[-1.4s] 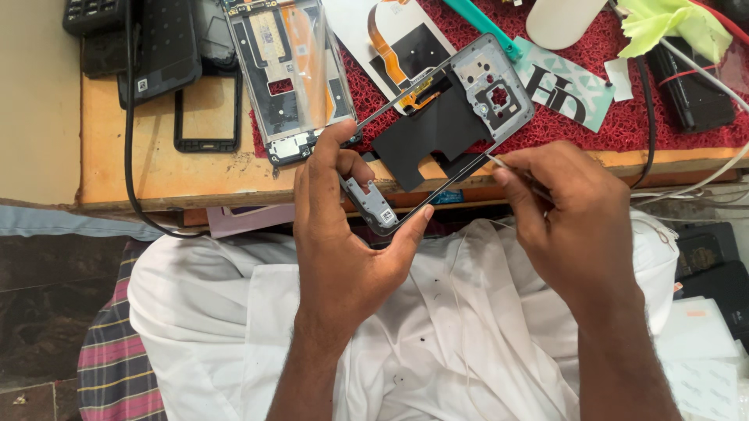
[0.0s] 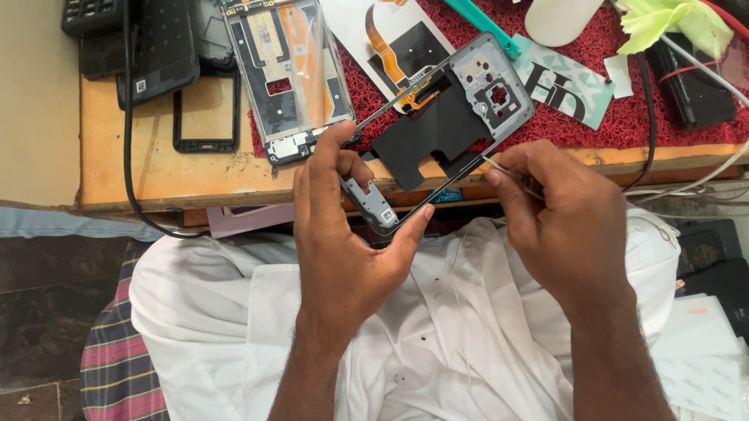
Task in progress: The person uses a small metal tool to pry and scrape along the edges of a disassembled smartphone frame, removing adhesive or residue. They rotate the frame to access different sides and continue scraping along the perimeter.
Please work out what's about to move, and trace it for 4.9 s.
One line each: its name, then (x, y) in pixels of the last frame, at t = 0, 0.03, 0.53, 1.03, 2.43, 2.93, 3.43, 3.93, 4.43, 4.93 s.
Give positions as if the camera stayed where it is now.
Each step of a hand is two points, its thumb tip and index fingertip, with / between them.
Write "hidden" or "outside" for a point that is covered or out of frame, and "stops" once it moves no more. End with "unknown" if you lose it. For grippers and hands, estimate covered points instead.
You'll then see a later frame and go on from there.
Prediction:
right hand: (491, 170)/(504, 163) (491, 168)/(503, 163) (494, 161)/(502, 160) (482, 174)/(498, 160) (490, 167)/(497, 162) (485, 168)/(497, 167) (485, 166)/(492, 159) (480, 168)/(492, 161) (477, 179)/(496, 165) (483, 171)/(491, 165)

